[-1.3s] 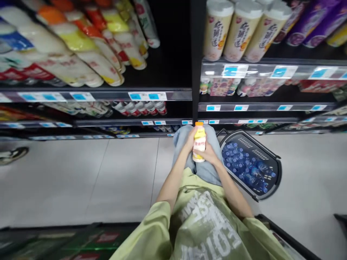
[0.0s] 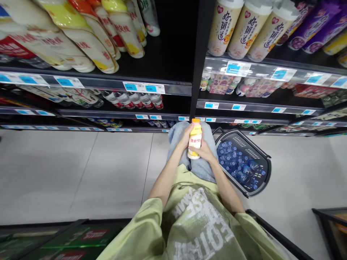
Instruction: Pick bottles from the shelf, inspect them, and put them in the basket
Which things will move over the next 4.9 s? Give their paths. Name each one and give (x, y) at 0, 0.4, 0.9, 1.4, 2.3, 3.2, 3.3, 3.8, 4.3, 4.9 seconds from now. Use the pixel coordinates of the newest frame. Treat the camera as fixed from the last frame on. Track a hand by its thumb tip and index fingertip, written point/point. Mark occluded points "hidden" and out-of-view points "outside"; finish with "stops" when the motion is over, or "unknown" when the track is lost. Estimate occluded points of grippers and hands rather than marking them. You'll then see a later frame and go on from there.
left hand: (194, 122)/(199, 126) (195, 122)/(199, 126) (193, 121)/(197, 124) (191, 124)/(193, 122) stops
right hand: (189, 147)/(192, 137) (189, 147)/(193, 137) (190, 145)/(197, 135) (198, 139)/(194, 138) (194, 141)/(192, 136) (196, 138)/(193, 134) (196, 138)/(193, 134) unknown

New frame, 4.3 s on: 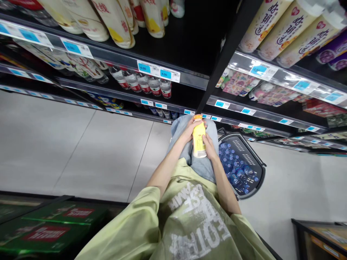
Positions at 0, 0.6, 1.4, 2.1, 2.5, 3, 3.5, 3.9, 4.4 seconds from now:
yellow and white drink bottle with orange cap: (200, 136) (200, 137) (200, 137) (200, 137) (200, 137) (199, 139) (197, 139) (199, 139) (215, 141)
left hand: (203, 121)/(201, 116) (204, 121)/(201, 117) (203, 121)/(201, 116) (205, 123)/(201, 117) (205, 123)/(204, 119) (205, 125)/(205, 120) (203, 124)/(201, 119) (203, 123)/(200, 118) (205, 152)/(205, 138)

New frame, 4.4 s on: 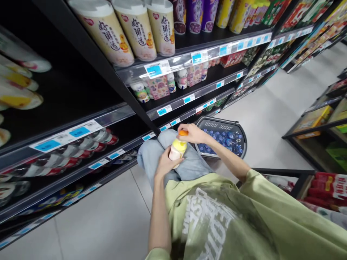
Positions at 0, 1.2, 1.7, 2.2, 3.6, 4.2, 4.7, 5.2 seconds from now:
yellow and white drink bottle with orange cap: (178, 147) (216, 142) (202, 143) (200, 134) (198, 140) stops
yellow and white drink bottle with orange cap: (14, 95) (14, 95) (14, 95) (14, 95) (14, 95) (14, 95) (14, 95) outside
left hand: (183, 159)/(176, 148) (183, 150)/(183, 150) (181, 151)/(182, 151) (181, 150)/(182, 151) (179, 161)/(181, 159) outside outside outside
right hand: (175, 137)/(177, 135) (216, 140)/(219, 138) (201, 143)/(203, 141) (199, 139)/(200, 136) (157, 136)/(160, 139) (157, 139)/(157, 140) (159, 136)/(159, 137) (159, 136)/(158, 137)

